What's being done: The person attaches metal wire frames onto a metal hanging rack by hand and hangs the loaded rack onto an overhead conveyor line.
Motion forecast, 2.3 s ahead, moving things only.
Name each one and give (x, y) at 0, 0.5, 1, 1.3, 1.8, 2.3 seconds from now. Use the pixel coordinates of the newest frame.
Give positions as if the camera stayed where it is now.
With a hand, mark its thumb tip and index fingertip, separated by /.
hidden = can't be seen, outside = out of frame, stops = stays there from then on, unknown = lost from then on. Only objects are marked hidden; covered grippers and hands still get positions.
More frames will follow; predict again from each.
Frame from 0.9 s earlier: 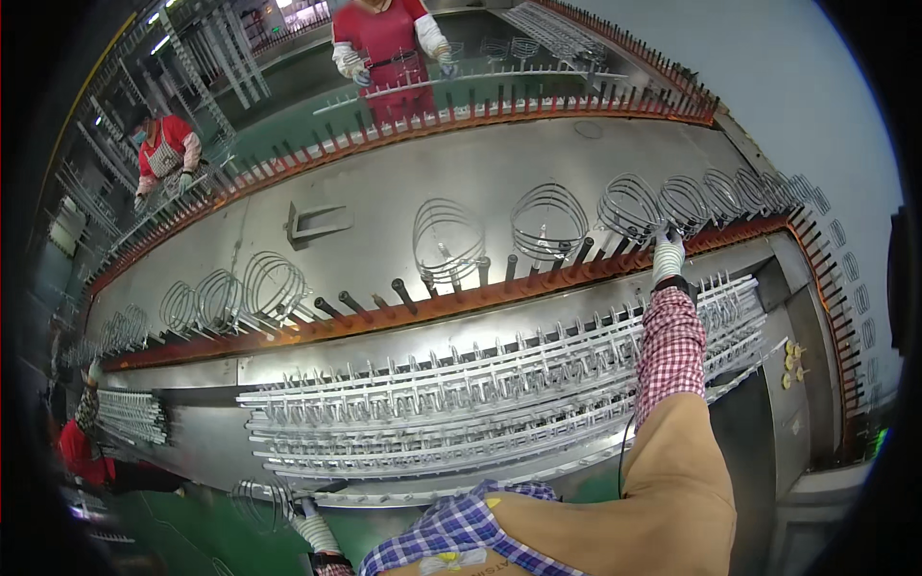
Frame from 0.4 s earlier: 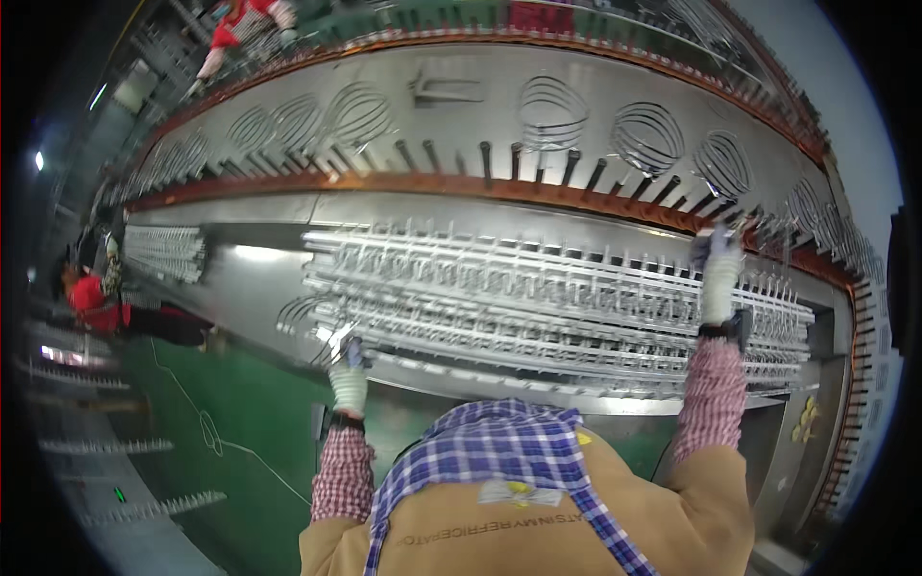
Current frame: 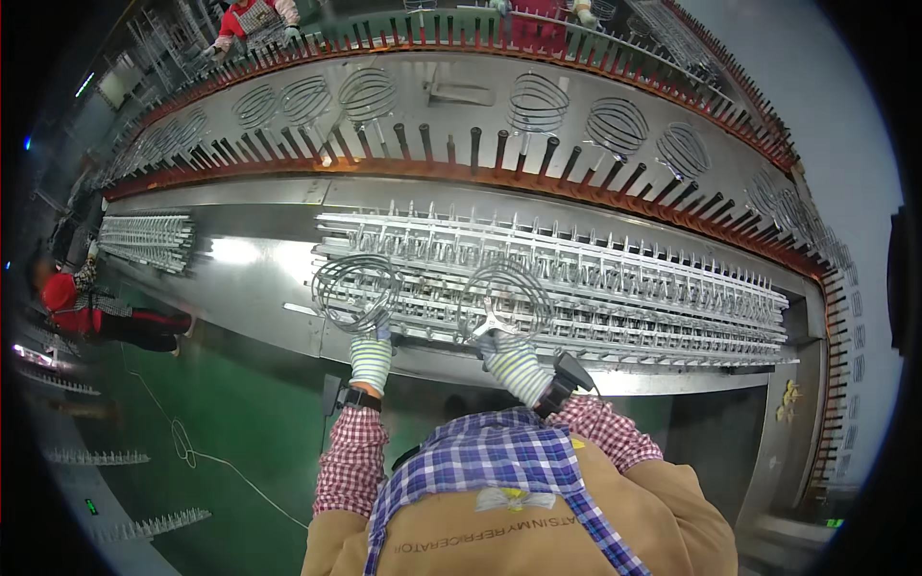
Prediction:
oval metal wire frame: (356, 292) (337, 283) (316, 292) (319, 298) (331, 306) (341, 275)
oval metal wire frame: (506, 301) (456, 298) (383, 316) (372, 323) (396, 324) (437, 294)
oval metal wire frame: (768, 194) (768, 194) (768, 194) (790, 222) (793, 225) (609, 310)
long metal hanging rack: (533, 343) (561, 359) (599, 366) (609, 377) (607, 367) (587, 344)
left hand: (384, 326)/(375, 311) (373, 326)/(369, 306) (359, 335)/(342, 322) (414, 354)/(388, 350) (451, 338)/(445, 337) (469, 327)/(456, 316)
right hand: (482, 348)/(482, 332) (488, 347)/(480, 337) (716, 254)/(712, 257) (759, 230)/(760, 229) (760, 228)/(757, 232) (574, 346)/(573, 342)

